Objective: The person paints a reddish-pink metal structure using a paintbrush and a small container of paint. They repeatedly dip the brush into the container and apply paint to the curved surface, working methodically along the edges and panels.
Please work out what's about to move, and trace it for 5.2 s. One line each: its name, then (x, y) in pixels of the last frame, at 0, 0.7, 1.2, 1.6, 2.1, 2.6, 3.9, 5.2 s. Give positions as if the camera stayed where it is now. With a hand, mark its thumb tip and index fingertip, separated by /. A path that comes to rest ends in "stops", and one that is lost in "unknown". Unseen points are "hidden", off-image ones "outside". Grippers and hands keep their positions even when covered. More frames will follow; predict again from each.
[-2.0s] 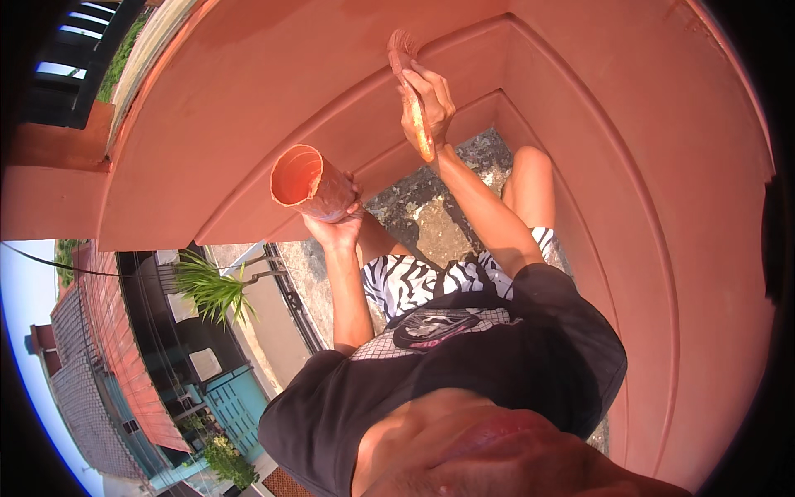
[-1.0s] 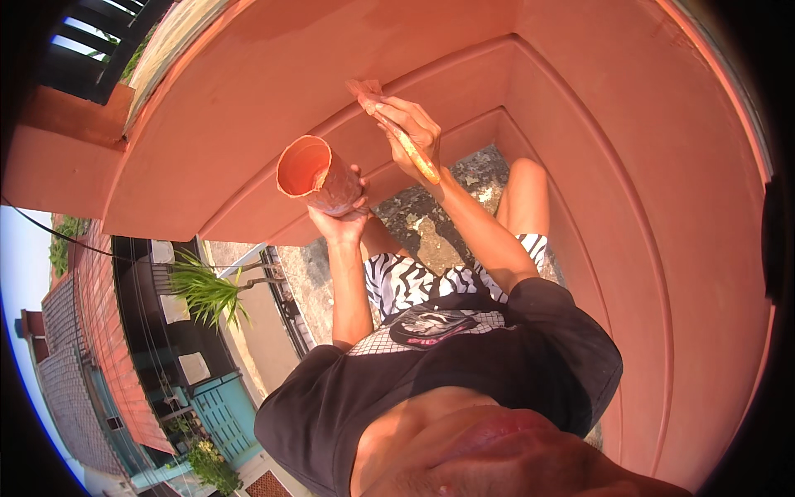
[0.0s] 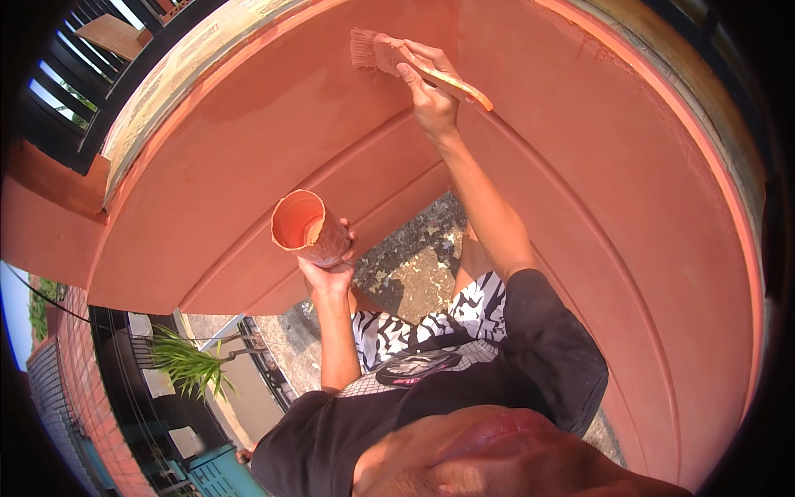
paint-smeared plastic cup: (309, 229) (312, 228) (314, 229) (317, 227) (322, 230) (317, 235) (308, 241) (301, 246)
flat paintbrush: (414, 65) (399, 55) (480, 9) (417, 36) (463, 40) (483, 63) (312, 158) (428, 18)
left hand: (300, 235)/(322, 217) (303, 235)/(326, 216) (301, 237)/(329, 217) (303, 235)/(331, 216) (307, 239)/(335, 218) (309, 243)/(329, 225) (298, 251)/(319, 229) (292, 255)/(312, 234)
right hand: (398, 67)/(404, 46) (387, 52)/(391, 32) outside (397, 34)/(403, 12) (461, 28)/(468, 17) (469, 56)/(474, 43) (308, 155)/(291, 139) (416, 13)/(418, 3)

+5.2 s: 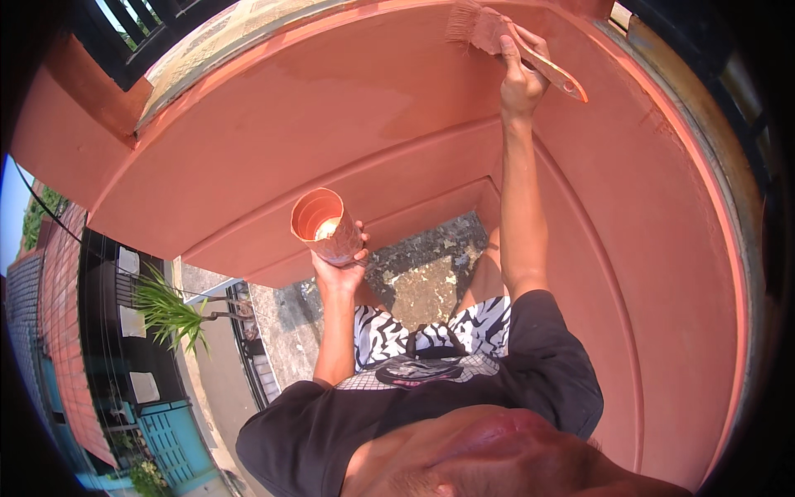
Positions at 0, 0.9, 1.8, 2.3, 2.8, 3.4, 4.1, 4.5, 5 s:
paint-smeared plastic cup: (325, 226) (332, 228) (340, 228) (338, 231) (333, 232) (321, 234) (322, 235) (303, 245) (303, 248)
flat paintbrush: (515, 43) (552, 60) (550, 65) (493, 99) (505, 100) (375, 179) (420, 165) (448, 146) (404, 166)
left hand: (315, 232)/(340, 217) (322, 233)/(348, 219) (324, 230)/(356, 215) (320, 235)/(353, 219) (324, 237)/(349, 222) (308, 240)/(339, 225) (315, 240)/(343, 227) (295, 249)/(321, 233) (295, 253)/(320, 236)
right hand: (506, 35)/(509, 27) (540, 45)/(548, 39) (540, 55)/(549, 50) (485, 90)/(494, 81) (496, 94)/(501, 86) (372, 175)/(373, 160) (413, 155)/(420, 144) (438, 142)/(442, 133) (394, 154)/(404, 142)

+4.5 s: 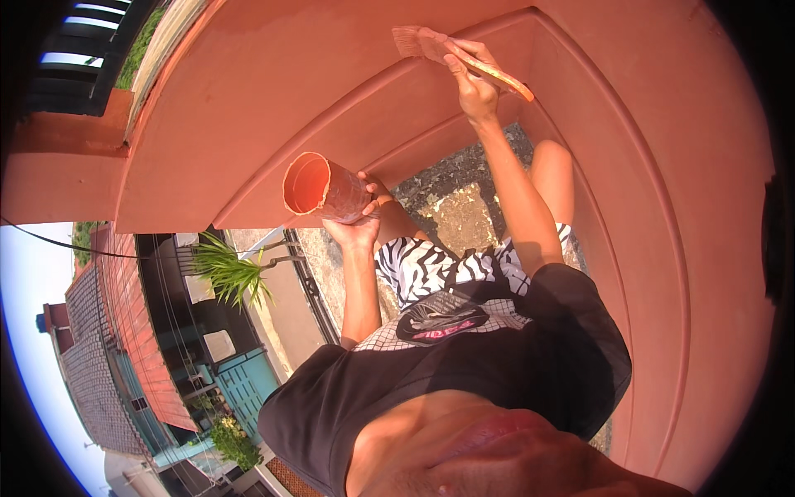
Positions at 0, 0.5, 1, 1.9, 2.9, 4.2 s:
paint-smeared plastic cup: (325, 189) (325, 192) (317, 206) (318, 206) (327, 200) (406, 170)
flat paintbrush: (460, 57) (410, 88) (479, 58) (525, 61) (524, 39) (424, 123)
left hand: (318, 195)/(341, 172) (318, 198)/(340, 176) (312, 213)/(329, 191) (315, 213)/(329, 191) (318, 209)/(337, 186) (372, 168)/(404, 154)
right hand: (446, 54)/(450, 43) (397, 76)/(403, 62) (467, 54)/(475, 47) (507, 52)/(515, 50) (507, 23)/(519, 20) (411, 127)/(415, 113)

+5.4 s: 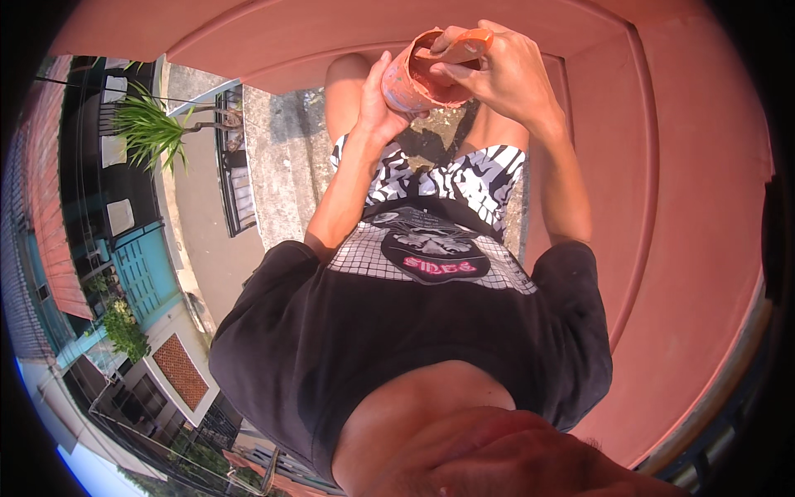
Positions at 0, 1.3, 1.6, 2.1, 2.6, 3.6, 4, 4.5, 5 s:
paint-smeared plastic cup: (420, 75) (396, 54) (393, 53) (388, 41) (390, 41) (356, 38) (343, 37) (297, 42) (287, 45)
flat paintbrush: (457, 55) (513, 34) (445, 39) (462, 12) (522, 22) hidden hidden outside outside
left hand: (380, 52)/(422, 55) (350, 35)/(391, 30) (340, 30)/(381, 22) (336, 30)/(373, 23) (337, 24)/(378, 17) (339, 24)/(379, 17) (306, 34)/(348, 17) (267, 56)/(306, 30) (261, 59)/(297, 34)
right hand: (437, 69)/(441, 48) (460, 22)/(467, 9) (454, 7)/(464, 3) (468, 1)/outside (505, 4)/(506, 1) outside outside unknown

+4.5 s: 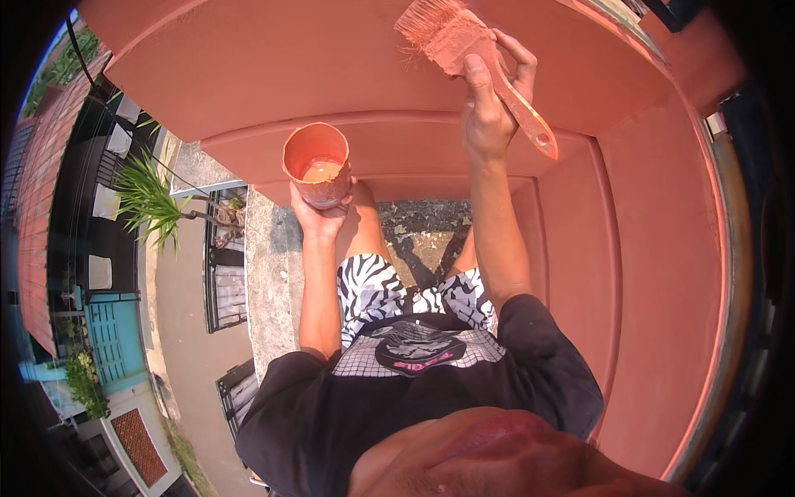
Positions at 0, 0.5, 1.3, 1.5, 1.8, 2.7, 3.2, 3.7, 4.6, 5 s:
paint-smeared plastic cup: (318, 164) (309, 165) (277, 168) (269, 175) (267, 180) (270, 169) (264, 161) (266, 221) (293, 219) (266, 235)
flat paintbrush: (478, 62) (440, 37) (472, 52) (404, 35) (275, 46) (520, 69) (483, 57) (594, 121) (608, 123) (385, 120)
left hand: (292, 172)/(327, 155) (285, 173)/(318, 156) (258, 179)/(283, 155) (247, 187)/(272, 162) (243, 195)/(267, 168) (255, 180)/(278, 152) (257, 171)/(281, 142) (263, 227)/(283, 198) (278, 233)/(302, 203) (259, 251)/(272, 218)
right hand: (465, 60)/(494, 35) (421, 22)/(449, 0) (468, 31)/outside (403, 15)/outside (283, 29)/outside (518, 48)/(534, 28) (461, 53)/(488, 23) (578, 89)/(597, 82) (593, 103)/(608, 97) (390, 111)/(378, 91)

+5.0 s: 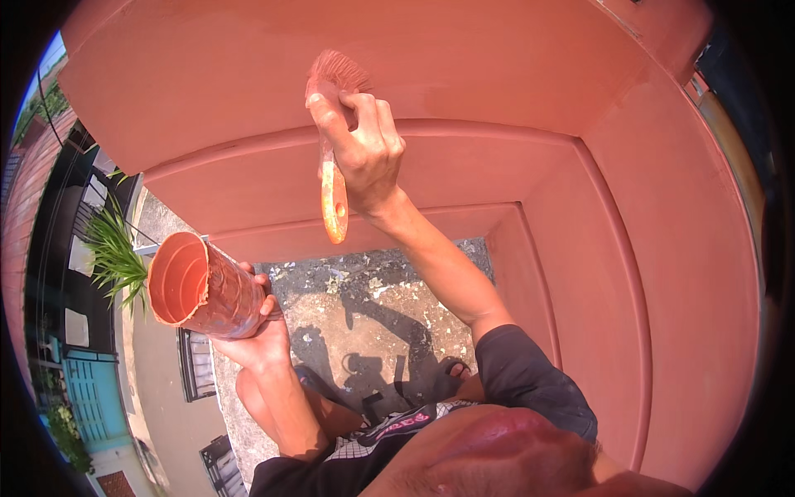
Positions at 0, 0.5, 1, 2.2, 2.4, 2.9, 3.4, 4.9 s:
paint-smeared plastic cup: (206, 287) (195, 296) (198, 292) (182, 308) (186, 309) (190, 306) (182, 317) (176, 320)
flat paintbrush: (330, 137) (507, 134) (317, 188) (470, 133) (542, 150) (439, 149) (316, 137) (266, 150)
left hand: (199, 307)/(213, 268) (191, 316)/(205, 276) (194, 313)/(212, 273) (181, 327)/(197, 283) (183, 328)/(200, 284) (184, 325)/(203, 283) (174, 339)/(194, 293) (169, 343)/(188, 297)
right hand: (337, 128)/(320, 99) (496, 120)/(512, 110) (321, 173)/(310, 152) (459, 128)/(474, 112) (536, 138)/(547, 131) (429, 133)/(439, 114) (299, 139)/(307, 115) (260, 126)/(250, 108)

